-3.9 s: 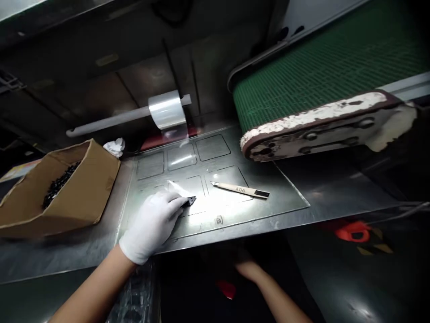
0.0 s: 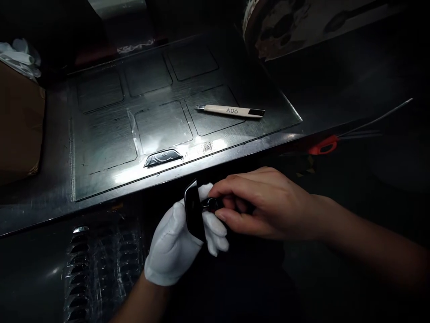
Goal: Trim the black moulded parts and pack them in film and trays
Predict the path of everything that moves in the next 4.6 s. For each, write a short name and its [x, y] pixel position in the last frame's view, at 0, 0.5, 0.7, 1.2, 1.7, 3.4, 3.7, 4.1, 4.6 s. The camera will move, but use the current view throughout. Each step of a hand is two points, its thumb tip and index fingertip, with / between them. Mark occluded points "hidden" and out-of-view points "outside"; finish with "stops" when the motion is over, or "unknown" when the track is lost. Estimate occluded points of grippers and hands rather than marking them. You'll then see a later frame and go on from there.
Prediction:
cream craft knife marked A06: [230, 111] [230, 111] [230, 111] [230, 111] [230, 111] [223, 110] [216, 118] [212, 191] [207, 218]
black moulded part: [193, 211] [197, 220] [198, 225] [192, 229] [194, 219] hidden [152, 218] [179, 225] [180, 251]
left hand: [179, 202]/[213, 188] [183, 211]/[212, 193] [149, 211]/[199, 190] [183, 227]/[200, 204] [202, 226]/[199, 207] unknown
right hand: [220, 217]/[207, 201] [216, 220]/[209, 213] [217, 222]/[210, 213] [218, 229]/[205, 224] [208, 218]/[212, 216] [221, 108]/[212, 101] [227, 107]/[221, 102] [230, 202]/[209, 201] [209, 305]/[205, 236]

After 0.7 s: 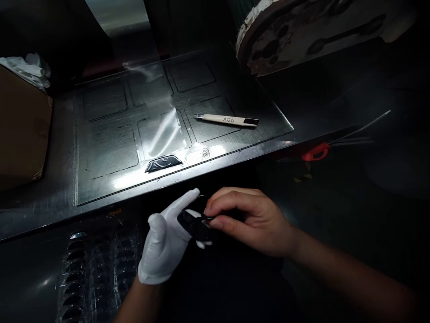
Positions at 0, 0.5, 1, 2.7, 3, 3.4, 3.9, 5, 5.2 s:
cream craft knife marked A06: [227, 119] [227, 119] [227, 119] [219, 119] [213, 125] [210, 195] [204, 222] [198, 228] [200, 229]
black moulded part: [195, 226] [190, 230] [192, 221] hidden [153, 219] [178, 225] [178, 250] [170, 249] [173, 248]
left hand: [150, 214]/[197, 194] [182, 229]/[198, 208] [200, 229]/[197, 211] unknown
right hand: [213, 224]/[207, 216] [215, 231]/[202, 226] [206, 221]/[209, 220] [216, 118]/[209, 112] [223, 117]/[218, 112] [225, 204]/[206, 204] [206, 305]/[203, 238] [188, 293]/[212, 238] [191, 291]/[212, 237]

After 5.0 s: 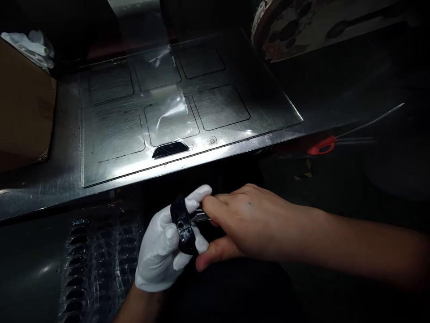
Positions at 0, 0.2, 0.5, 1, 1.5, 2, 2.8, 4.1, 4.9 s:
cream craft knife marked A06: [204, 214] [205, 215] [213, 212] [251, 193] [246, 179] [222, 192] [212, 199] [215, 208] [247, 112]
black moulded part: [183, 224] [185, 224] [197, 217] [217, 197] [222, 209] [209, 220] [202, 226] [185, 209] [184, 192]
left hand: [172, 221]/[199, 196] [176, 220]/[200, 198] [191, 211]/[209, 194] [208, 193]/[219, 181] [220, 203]/[231, 196] [212, 213]/[221, 209] [201, 218]/[211, 212] [187, 211]/[182, 196] [177, 195]/[177, 180]
right hand: [197, 269]/[219, 222] [199, 268]/[219, 221] [209, 256]/[225, 218] [261, 205]/[246, 200] [258, 185]/[236, 169] [230, 197]/[214, 182] [227, 200]/[223, 202] [232, 208]/[222, 207] [252, 115]/[241, 109]

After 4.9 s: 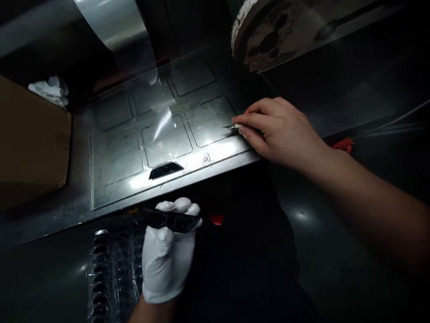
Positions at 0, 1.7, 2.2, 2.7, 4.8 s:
cream craft knife marked A06: [239, 127] hidden [265, 119] [265, 119] [236, 105]
black moulded part: [171, 220] hidden hidden [205, 219] [166, 154]
red air blow gun: [343, 145] hidden hidden [357, 153] hidden

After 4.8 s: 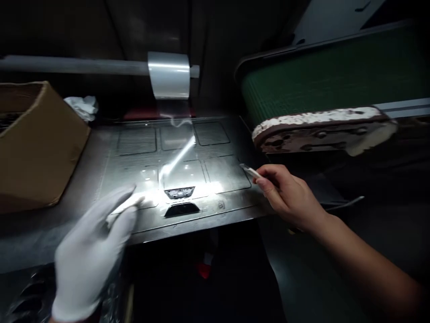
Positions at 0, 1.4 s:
cream craft knife marked A06: [255, 174] [240, 175]
left hand: [128, 219]/[125, 193] [177, 211]/[191, 205]
right hand: [255, 179]/[252, 173] [245, 177]/[235, 168]

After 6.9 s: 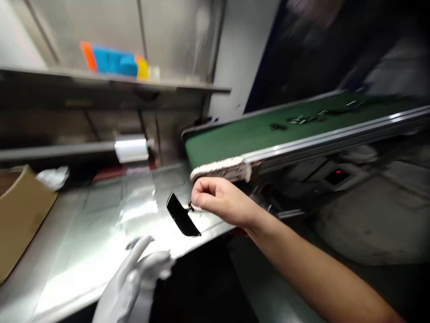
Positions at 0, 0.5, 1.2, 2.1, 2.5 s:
black moulded part: [183, 215] [163, 305] [170, 301] [161, 297] [160, 315]
left hand: [135, 267]/[153, 239] [152, 307]/[168, 281] [162, 301]/[177, 279] [145, 299]/[169, 285] [153, 315]/[167, 291]
right hand: [195, 194]/[198, 198] [173, 284]/[179, 289] [181, 280]/[180, 294] [175, 288]/[172, 296] [179, 308]/[166, 300]

